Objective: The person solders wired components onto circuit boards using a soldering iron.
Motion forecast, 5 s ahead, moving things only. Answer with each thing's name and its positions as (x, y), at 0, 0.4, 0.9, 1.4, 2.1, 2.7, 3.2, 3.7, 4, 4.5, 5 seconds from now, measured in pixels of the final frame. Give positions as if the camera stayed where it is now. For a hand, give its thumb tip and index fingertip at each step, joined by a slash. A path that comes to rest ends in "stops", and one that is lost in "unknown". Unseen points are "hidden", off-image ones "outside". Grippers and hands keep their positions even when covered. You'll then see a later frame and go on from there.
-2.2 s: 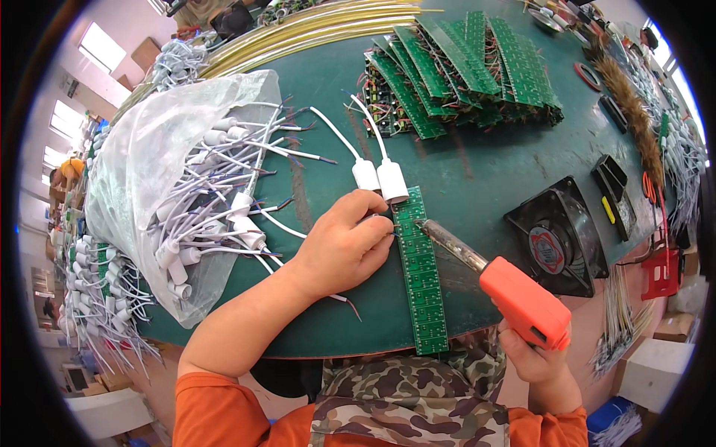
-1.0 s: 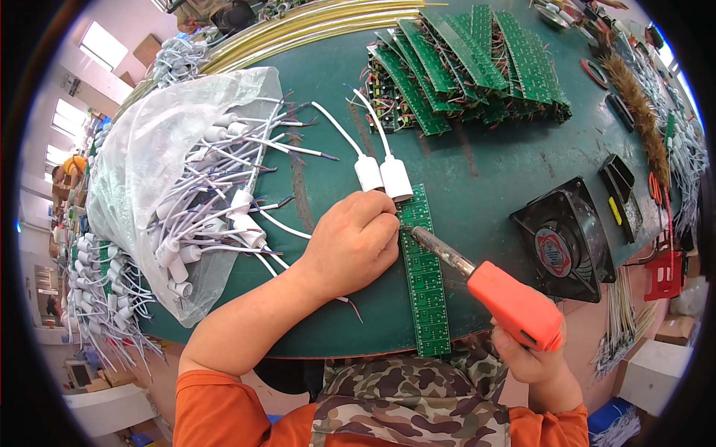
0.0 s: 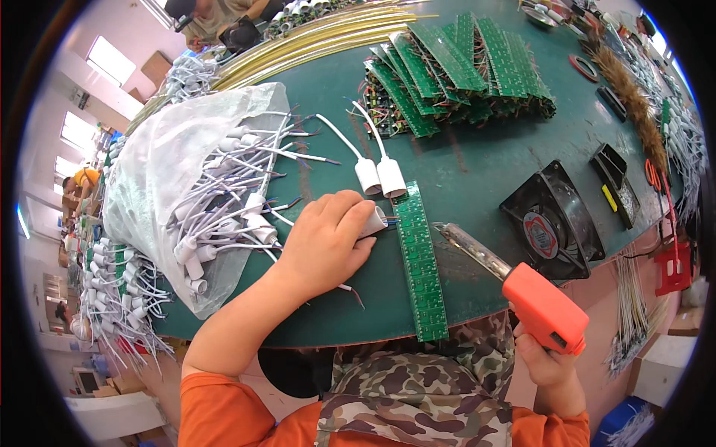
orange soldering gun: (539, 304) (573, 290) (575, 292) (575, 296) (539, 317) (529, 300) (522, 298) (515, 298) (514, 299) (511, 301) (532, 301)
white wired lamp socket: (373, 221) (384, 189) (384, 210) stops
white wired lamp socket: hidden hidden (224, 263) (131, 220) (365, 241) hidden hidden hidden hidden hidden hidden
left hand: (367, 236)/(370, 209) (381, 219)/(385, 205) (205, 230)/(207, 217) (135, 228)/(124, 210) (369, 247)/(376, 229) (390, 231)/(395, 224) (385, 238)/(392, 230) (389, 241)/(393, 232) stops
right hand: (516, 342)/(531, 297) (555, 327)/(564, 294) (557, 325)/(565, 292) (555, 331)/(567, 294) (515, 350)/(523, 331) (503, 340)/(523, 293) (499, 339)/(517, 291) (494, 334)/(509, 290) (494, 335)/(509, 291) (495, 336)/(506, 294) (507, 336)/(520, 298)

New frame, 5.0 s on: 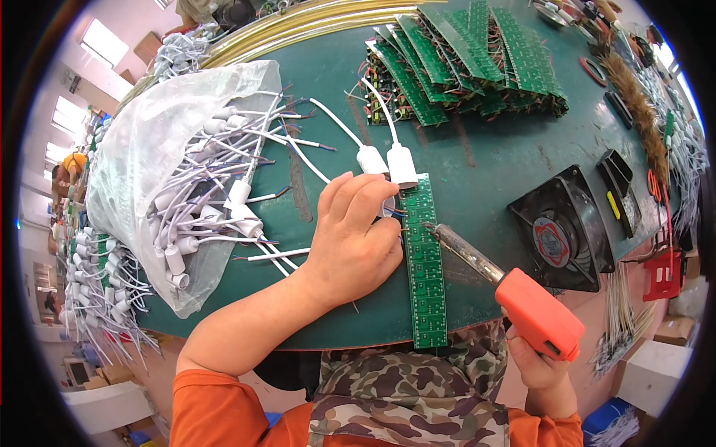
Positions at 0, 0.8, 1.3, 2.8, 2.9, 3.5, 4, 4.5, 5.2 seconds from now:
orange soldering gun: (533, 307) (533, 310) (525, 306) (537, 312) (538, 311) (539, 324) (553, 324) (578, 308) (571, 306)
white wired lamp socket: hidden hidden (378, 224) hidden hidden (377, 237) (397, 222) (418, 206) (418, 206)
left hand: (385, 238)/(387, 231) (378, 247)/(384, 240) (389, 236)/(395, 230) (384, 242)/(392, 236) (382, 242)/(392, 236) (364, 249)/(376, 217) (378, 236)/(394, 218) (296, 242)/(310, 225) (173, 272)/(191, 247)
right hand: (505, 342)/(520, 303) (507, 347)/(533, 302) (498, 344)/(519, 300) (508, 344)/(528, 305) (509, 346)/(529, 306) (510, 360)/(538, 317) (526, 355)/(550, 315) (560, 336)/(573, 304) (550, 336)/(560, 307)

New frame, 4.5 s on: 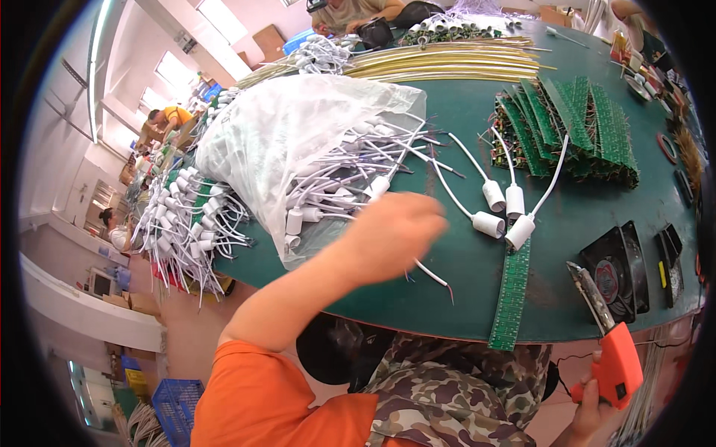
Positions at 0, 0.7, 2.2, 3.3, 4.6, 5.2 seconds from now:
orange soldering gun: (615, 358) (610, 353) (581, 362) (576, 361) (562, 349) (575, 353)
white wired lamp socket: hidden (305, 212) (464, 263) (455, 257) hidden hidden
left hand: (421, 235)/(438, 225) (283, 232)/(308, 218) (473, 272)/(485, 255) (465, 262)/(475, 257) (486, 269)/(497, 262) (486, 268)/(498, 261)
right hand: (594, 381)/(612, 354) (587, 379)/(601, 354) (551, 386)/(569, 360) (544, 388)/(576, 351) (536, 375)/(562, 340) (546, 379)/(573, 344)

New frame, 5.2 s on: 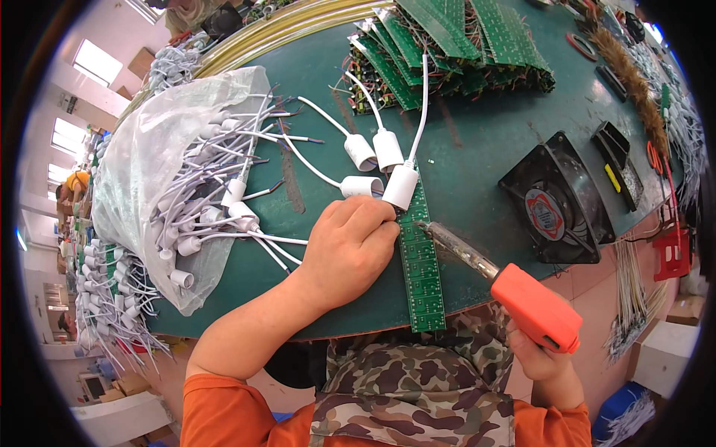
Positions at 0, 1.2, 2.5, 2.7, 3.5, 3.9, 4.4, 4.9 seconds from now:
orange soldering gun: (530, 303) (527, 304) (525, 305) (535, 304) (548, 307) (571, 287) (568, 279) (571, 286)
white wired lamp socket: hidden hidden hidden hidden (368, 240) (367, 222) (366, 228) (366, 228)
left hand: (384, 239)/(393, 228) (384, 241)/(387, 232) (385, 238)/(392, 232) (386, 238)/(392, 232) (351, 259)/(356, 227) (346, 228)/(354, 208) (180, 272)/(188, 266) (186, 278)/(194, 269)
right hand: (505, 337)/(524, 295) (503, 341)/(525, 299) (502, 338)/(517, 298) (508, 342)/(519, 305) (526, 338)/(529, 315) (556, 318)/(568, 286) (552, 312)/(559, 281) (552, 318)/(561, 287)

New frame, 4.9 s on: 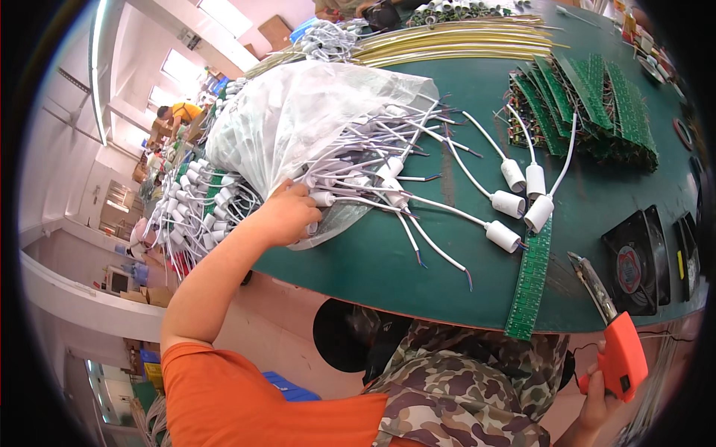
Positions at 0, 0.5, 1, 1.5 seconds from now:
orange soldering gun: (623, 350) (609, 354) (626, 329) (583, 336)
white wired lamp socket: (308, 225) (439, 231) (510, 286) (537, 323)
left hand: (299, 226)/(310, 221) (439, 249)/(452, 220) (502, 298)/(511, 269) (533, 337)/(539, 296)
right hand: (599, 374)/(616, 348) (578, 380)/(585, 367) (593, 374)/(597, 334) (540, 342)/(576, 300)

